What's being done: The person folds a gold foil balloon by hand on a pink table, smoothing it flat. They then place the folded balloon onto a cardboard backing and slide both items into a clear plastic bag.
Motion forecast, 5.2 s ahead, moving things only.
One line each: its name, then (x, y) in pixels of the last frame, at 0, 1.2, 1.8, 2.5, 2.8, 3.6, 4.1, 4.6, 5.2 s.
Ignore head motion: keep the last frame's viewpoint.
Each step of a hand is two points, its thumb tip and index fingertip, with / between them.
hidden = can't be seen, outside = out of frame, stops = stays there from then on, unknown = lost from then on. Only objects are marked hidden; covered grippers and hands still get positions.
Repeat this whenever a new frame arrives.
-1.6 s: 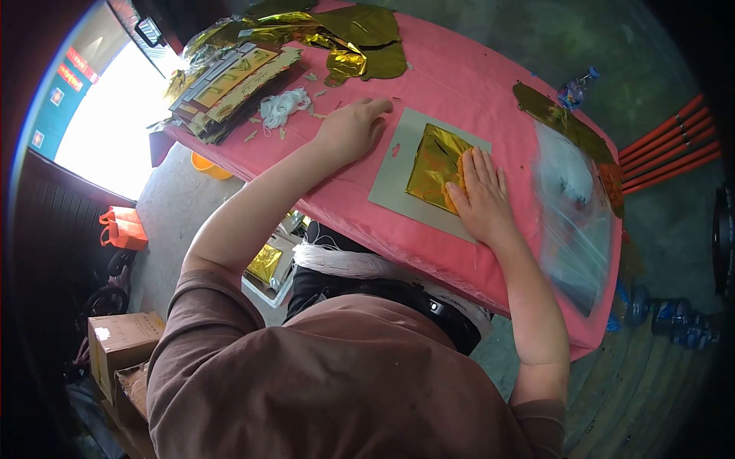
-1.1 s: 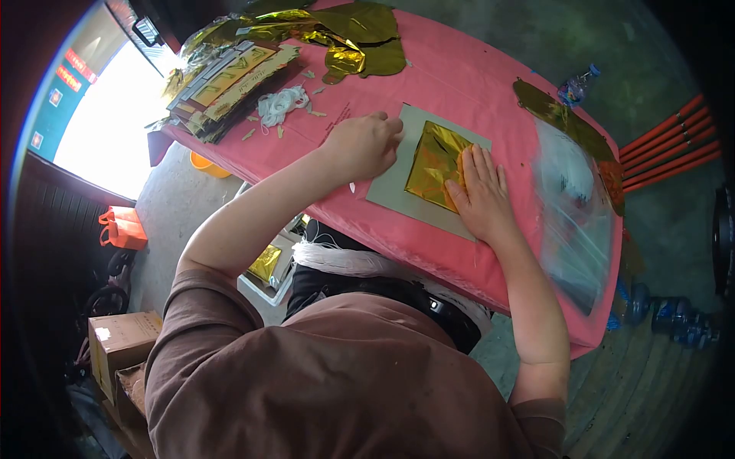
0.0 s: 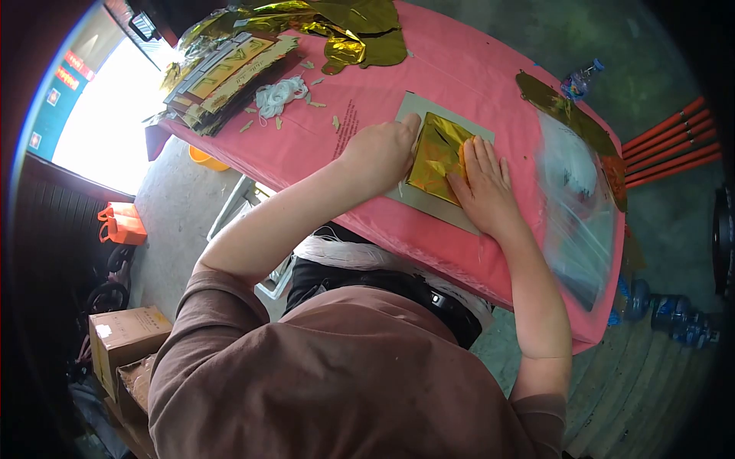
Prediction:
folded gold foil balloon: (442, 158) (447, 160) (451, 163) (449, 167) (450, 162) (452, 162) (433, 154) (418, 142) (434, 146)
grey cardboard backing card: hidden (438, 161) (436, 161) (434, 163) (435, 162) (437, 160) (423, 153) (408, 143) (415, 145)
clear plastic bag with warning text: (357, 133) (375, 129) (380, 124) (382, 130) (381, 134) (395, 140) (401, 145) (404, 143) (414, 145)
left hand: (405, 152)/(403, 132) (419, 162)/(419, 157) (437, 144)/(429, 139) (454, 166)/(468, 126) (428, 167)/(432, 126) (448, 181)/(451, 134) (459, 185)/(464, 135) (460, 185)/(472, 130) (440, 189)/(438, 143)

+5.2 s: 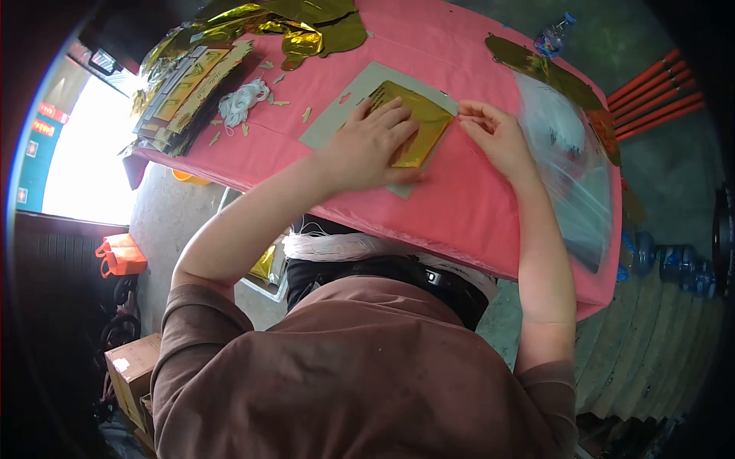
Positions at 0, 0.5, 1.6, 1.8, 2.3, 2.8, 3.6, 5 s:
folded gold foil balloon: (405, 124) (383, 113) (352, 115) (362, 117) (374, 114) (370, 106) (394, 103) (377, 106)
grey cardboard backing card: (385, 126) (376, 118) (342, 121) (355, 118) (376, 111) (371, 101) (395, 101) (377, 103)
clear plastic bag with warning text: (385, 126) (379, 121) (346, 123) (357, 119) (376, 115) (371, 106) (396, 105) (377, 106)
left hand: (418, 168)/(410, 120) (387, 194)/(407, 166) (386, 189)/(414, 170) (367, 192)/(399, 183) (394, 205)/(403, 176) (390, 206)/(399, 174) (405, 161)/(411, 140) (409, 120)/(399, 116)
right hand: (461, 124)/(461, 102) (470, 164)/(465, 155) (417, 121)/(415, 107) (434, 136)/(432, 113) (420, 154)/(422, 143) (402, 141)/(408, 139) (491, 176)/(493, 164) (456, 154)/(464, 162)

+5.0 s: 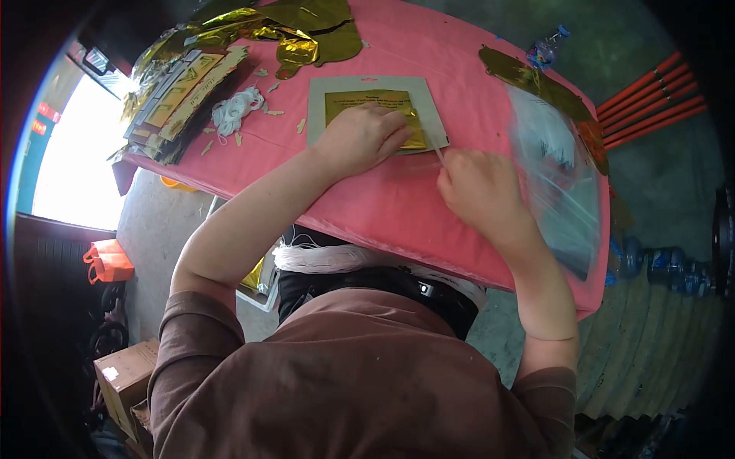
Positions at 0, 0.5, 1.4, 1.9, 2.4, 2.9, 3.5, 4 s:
folded gold foil balloon: (373, 119) (371, 122) (369, 122) (369, 123) (371, 122) (372, 123) (373, 124) (369, 138)
grey cardboard backing card: (373, 116) (370, 116) (369, 118) (369, 119) (371, 119) (371, 118) (372, 119) (369, 133)
clear plastic bag with warning text: (373, 119) (370, 120) (369, 121) (369, 122) (371, 121) (372, 120) (372, 120) (369, 134)
left hand: (405, 134)/(394, 129) (402, 143)/(395, 133) (359, 142)/(368, 121) (358, 142)/(370, 121) (357, 142)/(370, 122) (358, 142)/(370, 121) (357, 142)/(369, 121) (344, 213)/(352, 177)
right hand: (450, 169)/(458, 177) (430, 153)/(441, 154) (388, 177)/(392, 170) (379, 173)/(382, 169) (368, 172)/(373, 169) (358, 170)/(361, 167) (615, 192)/(625, 191) (489, 227)/(497, 230)

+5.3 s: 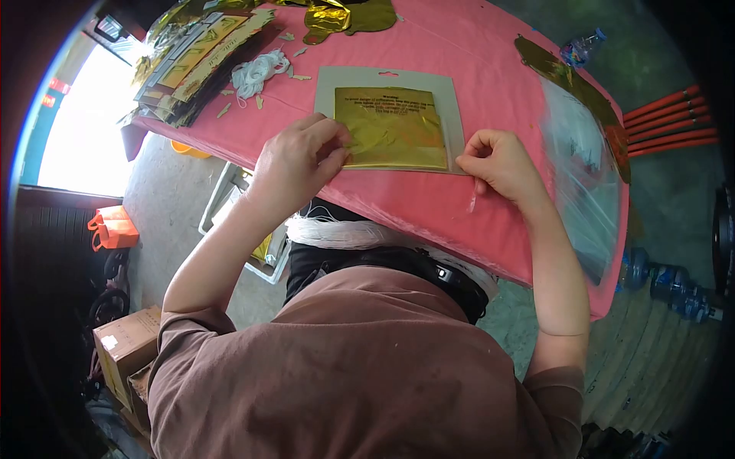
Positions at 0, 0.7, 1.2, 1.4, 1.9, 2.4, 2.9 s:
folded gold foil balloon: (389, 129) (377, 131) (396, 105) (428, 79) (440, 79) (436, 82) (433, 74)
grey cardboard backing card: (388, 120) (378, 124) (397, 91) (432, 66) (447, 64) (445, 68) (445, 57)
clear plastic bag with warning text: (388, 120) (378, 124) (397, 91) (432, 66) (447, 64) (445, 68) (445, 57)
left hand: (342, 154)/(341, 146) (317, 167)/(299, 150) (319, 135)/(307, 108) (345, 103)/(333, 64) (372, 90)/(375, 82) (367, 91)/(365, 77) (393, 98)/(400, 80)
right hand: (461, 159)/(469, 162) (459, 149)/(472, 160) (466, 144)/(467, 139) (491, 125)/(488, 115) (493, 120)/(492, 102) (488, 130)/(483, 117) (493, 138)/(482, 119)

